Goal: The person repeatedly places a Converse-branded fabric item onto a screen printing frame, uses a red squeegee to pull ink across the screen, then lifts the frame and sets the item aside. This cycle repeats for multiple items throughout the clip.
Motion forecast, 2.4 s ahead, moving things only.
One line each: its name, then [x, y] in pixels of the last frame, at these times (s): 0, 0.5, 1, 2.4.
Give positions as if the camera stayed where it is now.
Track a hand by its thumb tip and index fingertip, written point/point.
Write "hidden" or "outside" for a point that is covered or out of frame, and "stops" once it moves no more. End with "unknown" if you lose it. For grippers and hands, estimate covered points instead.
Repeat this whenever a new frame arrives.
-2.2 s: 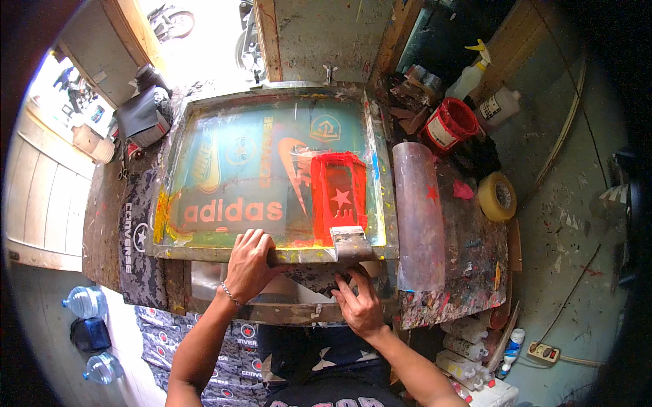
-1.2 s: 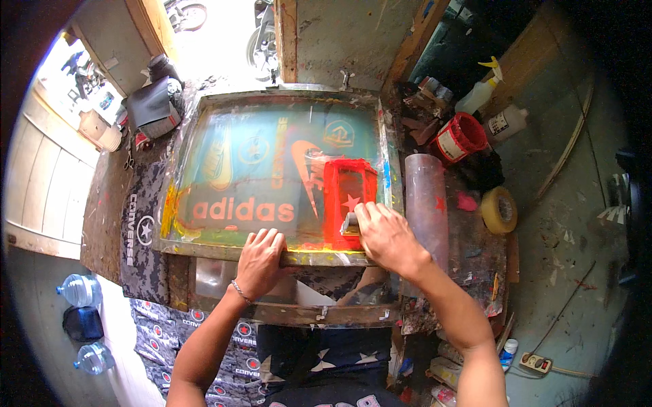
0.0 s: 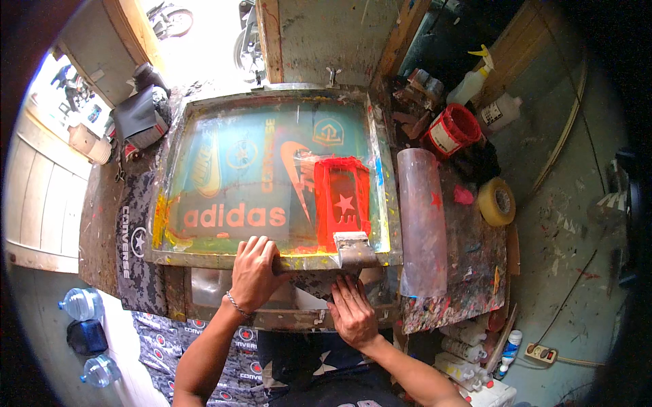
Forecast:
small squeegee: [354, 250] [354, 250] [354, 250] [345, 187]
right hand: [330, 305]/[333, 284] [330, 305]/[333, 286] [331, 305]/[332, 287] [357, 186]/[350, 175]

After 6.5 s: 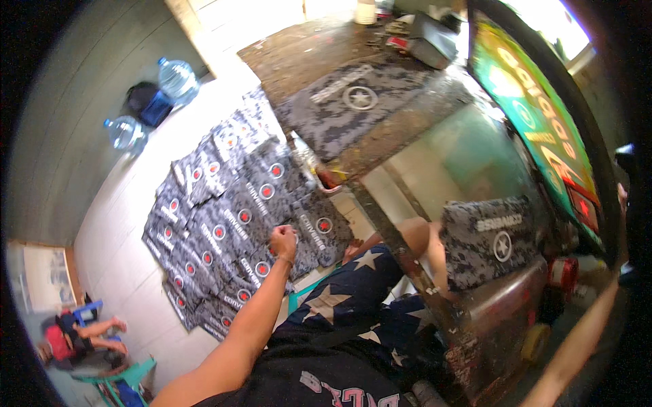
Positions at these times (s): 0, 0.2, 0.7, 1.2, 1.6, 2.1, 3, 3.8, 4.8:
screen printing frame: hidden [537, 124] [568, 131] [568, 138] [569, 140] [571, 131] [570, 131] [568, 133] [564, 133]
small squeegee: hidden [613, 182] [610, 150] hidden hidden hidden hidden hidden hidden
clear plastic sheet with a red star: [504, 300] [504, 300] [504, 300] [494, 253] [484, 252] [476, 250] stops
left hand: [289, 222]/[290, 226] [356, 219]/[359, 215] [463, 271]/[477, 257] [444, 240]/[464, 220] [439, 240]/[458, 212] [444, 227]/[446, 196] [448, 201]/[444, 201] [443, 233]/[463, 228] [443, 239]/[464, 227]

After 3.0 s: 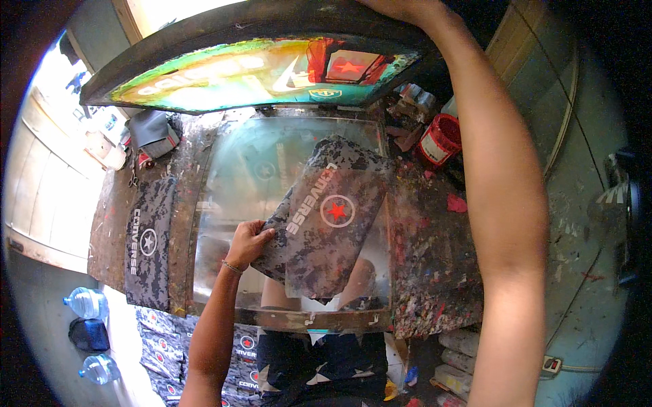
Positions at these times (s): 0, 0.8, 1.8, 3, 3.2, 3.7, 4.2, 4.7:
screen printing frame: [257, 63] [266, 63] [265, 67] [274, 183] [278, 183] [280, 187] stops
small squeegee: hidden hidden hidden [343, 246] [342, 256] [342, 259] [342, 257] [348, 271]
clear plastic sheet with a red star: [337, 232] [339, 233] [339, 234] [404, 211] stops
camouflage Converse fabric piece: [325, 218] [326, 217] [326, 218] [310, 283] [310, 283] [310, 283] [310, 283] [305, 299]
left hand: [271, 230]/[272, 231] [287, 261]/[297, 239] [290, 266]/[296, 238] [280, 268]/[271, 250] [288, 285]/[272, 263] stops
right hand: outside outside outside [326, 269]/[345, 243] [333, 280]/[343, 253] [342, 289]/[342, 256] [342, 289]/[345, 263] [324, 318]/[322, 301]

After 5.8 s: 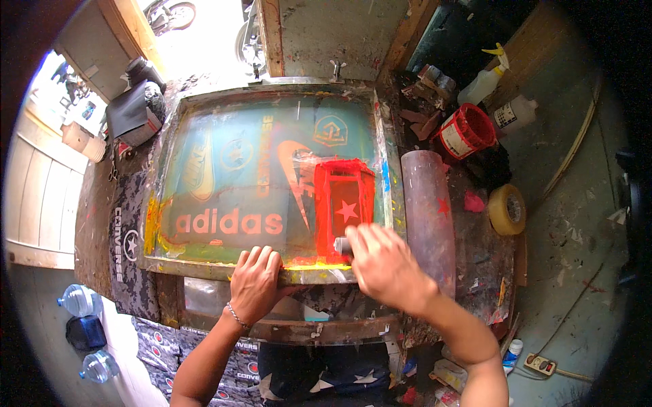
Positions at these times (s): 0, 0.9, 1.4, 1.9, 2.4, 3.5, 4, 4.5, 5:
screen printing frame: [273, 179] [272, 178] [265, 176] [243, 50] [239, 68] [257, 51] [254, 52] [250, 53] [246, 54]
small squeegee: [348, 245] [343, 201] [354, 249] outside outside outside stops
camouflage Converse fabric piece: [324, 296] [324, 296] [324, 296] [324, 224] [296, 261] [226, 332] [194, 346] [234, 319] hidden
left hand: [298, 287]/[276, 267] [300, 287]/[276, 268] [291, 277]/[266, 249] [294, 312]/[288, 291] [272, 315]/[239, 313] [205, 385]/[209, 390] [213, 384]/[212, 384] [277, 328]/[278, 330] [245, 342]/[254, 340]
right hand: [359, 255]/[353, 238] [360, 204]/[348, 183] [341, 260]/[366, 231] outside outside outside unknown

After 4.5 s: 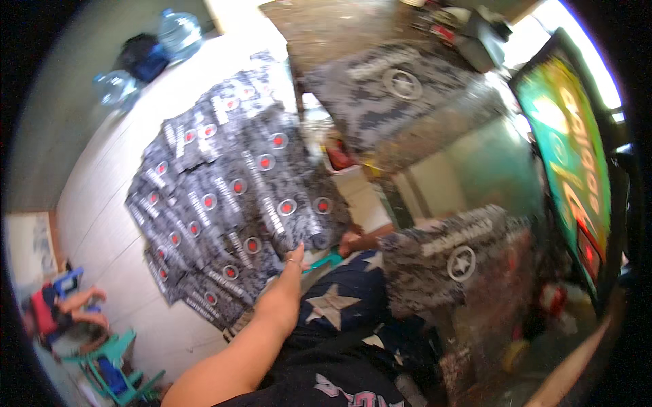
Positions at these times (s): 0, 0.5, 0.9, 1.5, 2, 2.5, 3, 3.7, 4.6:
screen printing frame: [571, 165] [574, 168] [594, 186] [598, 204] [597, 201] [596, 195] [596, 199] [595, 199] [513, 207]
small squeegee: [619, 253] [619, 255] [621, 245] [623, 241] hidden hidden hidden hidden [488, 286]
clear plastic sheet with a red star: [504, 285] [504, 285] [504, 285] [504, 285] [502, 273] [501, 273] [500, 273] [508, 277] [552, 308]
camouflage Converse fabric piece: [448, 261] [451, 251] [490, 249] [496, 253] [495, 254] [496, 256] [495, 256] [502, 258] [468, 290]
left hand: [305, 243]/[301, 244] [374, 249]/[372, 253] [445, 240]/[437, 240] [452, 232]/[455, 219] [464, 239]/[488, 230] [458, 249]/[482, 236] [457, 250]/[480, 236] [474, 253]/[491, 237] [446, 253]/[466, 238]

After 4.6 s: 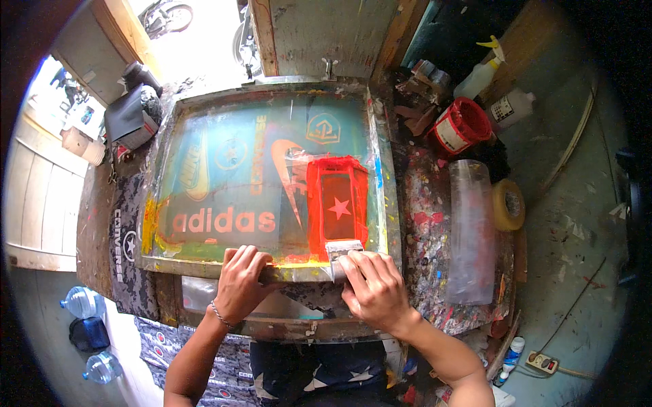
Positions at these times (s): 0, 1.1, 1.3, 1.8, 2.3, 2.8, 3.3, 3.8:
small squeegee: [344, 257] [349, 263] [349, 263] [349, 263] [349, 263] [340, 243] [346, 165] [328, 151]
camouflage Converse fabric piece: [318, 297] [306, 305] [306, 302] [307, 299] [308, 299] [325, 294] stops
right hand: [347, 285]/[345, 258] [328, 322]/[326, 302] [328, 318]/[325, 298] [328, 317]/[325, 297] [327, 318]/[325, 299] [350, 254]/[343, 236] [356, 171]/[350, 158] [339, 157]/[330, 143]

